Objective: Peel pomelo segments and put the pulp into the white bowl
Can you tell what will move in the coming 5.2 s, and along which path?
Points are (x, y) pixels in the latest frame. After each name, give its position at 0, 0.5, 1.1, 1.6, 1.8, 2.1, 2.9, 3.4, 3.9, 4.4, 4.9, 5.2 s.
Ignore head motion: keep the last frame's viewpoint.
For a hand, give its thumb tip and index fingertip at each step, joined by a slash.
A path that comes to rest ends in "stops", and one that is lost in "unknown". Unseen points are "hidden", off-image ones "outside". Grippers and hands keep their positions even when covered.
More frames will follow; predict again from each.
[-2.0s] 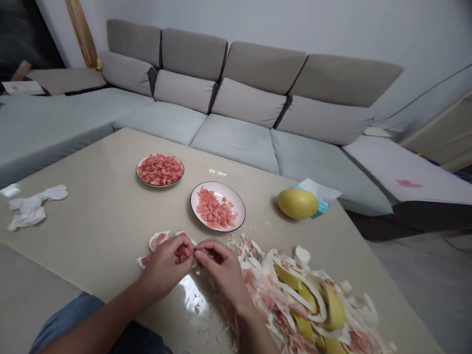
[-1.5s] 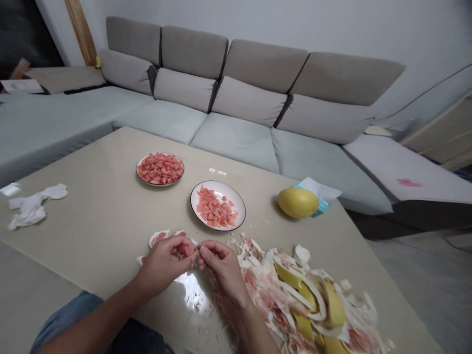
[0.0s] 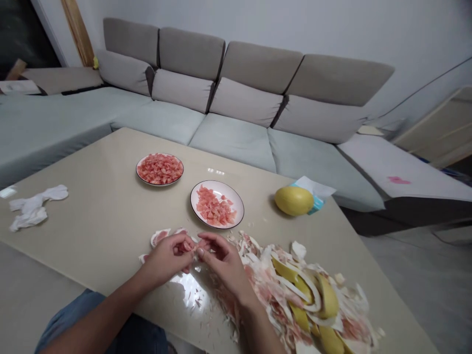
small pink pomelo segment piece: (192, 249) (194, 256) (196, 263) (193, 261) (188, 260) (193, 245) (199, 247) (193, 251) (190, 248) (194, 249) stops
left hand: (200, 253)/(193, 254) (201, 254)/(190, 265) (201, 265)/(195, 271) (198, 260)/(191, 268) (190, 256)/(183, 265) (197, 247)/(199, 245) (199, 249)/(200, 258) (191, 251)/(194, 260) (196, 252)/(197, 253) (193, 252)/(198, 259) (194, 252)/(194, 265) (192, 246)/(201, 249)
right hand: (198, 249)/(198, 239) (199, 253)/(199, 250) (205, 259)/(200, 265) (204, 260)/(196, 262) (215, 247)/(207, 249) (208, 244)/(207, 249) (204, 246)/(203, 245) (200, 254)/(196, 251) (207, 246)/(206, 237) (200, 252)/(195, 248) (200, 253)/(198, 246) (204, 250)/(200, 248)

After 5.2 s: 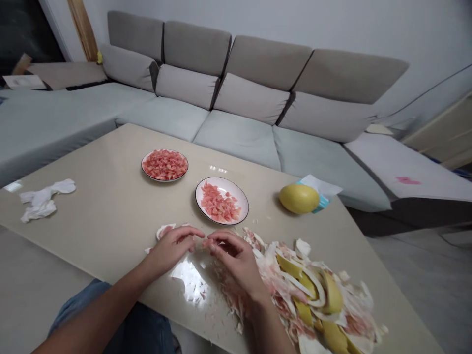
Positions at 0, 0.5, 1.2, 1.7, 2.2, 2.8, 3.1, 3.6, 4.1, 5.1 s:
small pink pomelo segment piece: (202, 242) (202, 243) (202, 241) (197, 238) (197, 239) (204, 249) (209, 253) (210, 257) (214, 263) (213, 267)
left hand: (199, 240)/(207, 243) (203, 242)/(206, 248) (203, 235)/(202, 236) (202, 232)/(202, 238) (203, 233)/(200, 238) (206, 251)/(207, 250) (210, 255)/(208, 253) (215, 259)/(211, 256) (214, 257)/(216, 258) (215, 264)/(214, 267)
right hand: (211, 244)/(207, 242) (205, 244)/(206, 246) (207, 241)/(208, 240) (222, 233)/(220, 229) (203, 246)/(200, 233) (211, 255)/(204, 255) (213, 254)/(209, 257) (218, 261)/(211, 264) (220, 264)/(216, 270) (225, 265)/(221, 269)

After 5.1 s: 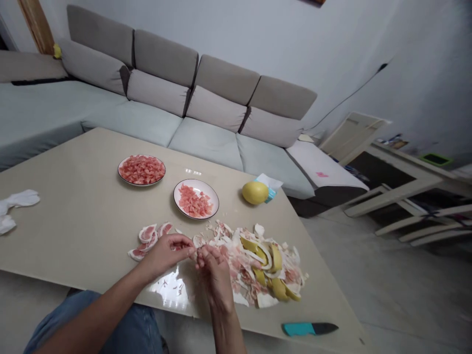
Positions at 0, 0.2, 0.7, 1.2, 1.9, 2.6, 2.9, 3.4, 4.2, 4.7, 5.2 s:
small pink pomelo segment piece: (193, 253) (189, 248) (189, 245) (190, 245) (195, 230) (198, 217) (199, 236) (198, 233) (195, 235) stops
left hand: (195, 249)/(194, 252) (192, 240)/(193, 248) (189, 233)/(194, 246) (189, 234)/(195, 244) unknown
right hand: (202, 249)/(200, 254) (207, 251)/(206, 252) (202, 255)/(198, 245) (213, 258)/(209, 254) (214, 283)/(208, 282) (224, 240)/(218, 233) (203, 235)/(198, 231) (201, 236)/(198, 229) (200, 236)/(198, 231) (200, 237)/(197, 235) (201, 233)/(199, 233)

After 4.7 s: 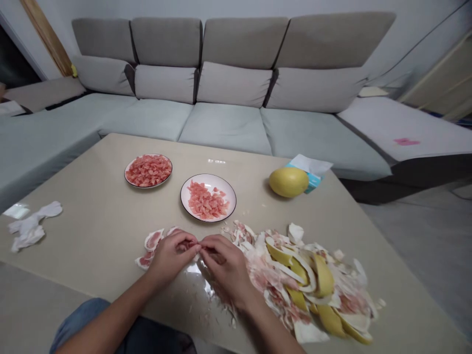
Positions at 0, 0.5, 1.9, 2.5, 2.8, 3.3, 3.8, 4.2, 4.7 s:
left hand: (200, 245)/(200, 246) (198, 244)/(198, 244) (199, 254)/(201, 264) (197, 246)/(199, 246) (194, 249)/(199, 256) (193, 251)/(194, 259) (199, 248)/(198, 248) (200, 249)/(201, 255) (202, 249)/(200, 244)

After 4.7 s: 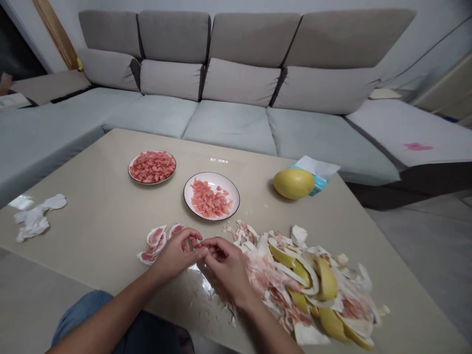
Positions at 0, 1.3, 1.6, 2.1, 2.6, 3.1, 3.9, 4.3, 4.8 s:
small pink pomelo segment piece: (199, 245) (196, 236) (199, 238) (200, 243) (200, 245) (198, 243) (201, 246) (203, 247) (199, 241)
left hand: (204, 247)/(203, 241) (195, 231)/(197, 237) (198, 239)/(199, 237) (196, 243)/(200, 243) (198, 245)/(201, 246) (197, 243)/(200, 243) (204, 248)/(203, 246) (203, 248)/(202, 247) (200, 240)/(198, 240)
right hand: (205, 249)/(201, 246) (205, 236)/(201, 228) (204, 240)/(199, 238) (205, 245)/(199, 246) (205, 247)/(202, 251) (211, 243)/(212, 254) (206, 246)/(206, 249) (209, 250)/(206, 254) (207, 254)/(204, 258)

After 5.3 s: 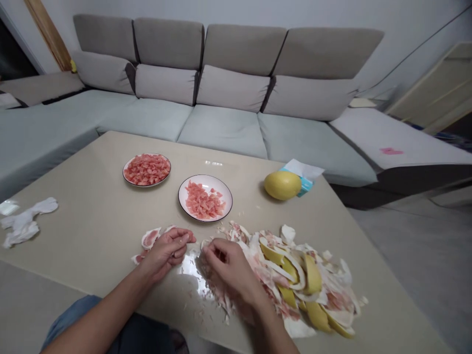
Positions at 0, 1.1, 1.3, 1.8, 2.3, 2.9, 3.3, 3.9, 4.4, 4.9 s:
small pink pomelo segment piece: (190, 238) (201, 202) (209, 192) (208, 249) (200, 249) (205, 252) (210, 255) (204, 248) (203, 251) (198, 244)
left hand: (191, 236)/(191, 237) (210, 205)/(206, 203) (217, 191)/(214, 189) (210, 250)/(207, 241) (200, 243)/(198, 240) (199, 246)/(201, 246) (207, 257)/(211, 252) (203, 251)/(202, 243) (205, 254)/(206, 245) (199, 250)/(198, 237)
right hand: (207, 248)/(211, 261) (243, 225)/(241, 225) (245, 226)/(241, 226) (242, 228)/(241, 228) (199, 248)/(195, 258) (208, 247)/(211, 262) (216, 254)/(223, 268) (212, 251)/(205, 249) (209, 255)/(205, 261) (203, 248)/(200, 250)

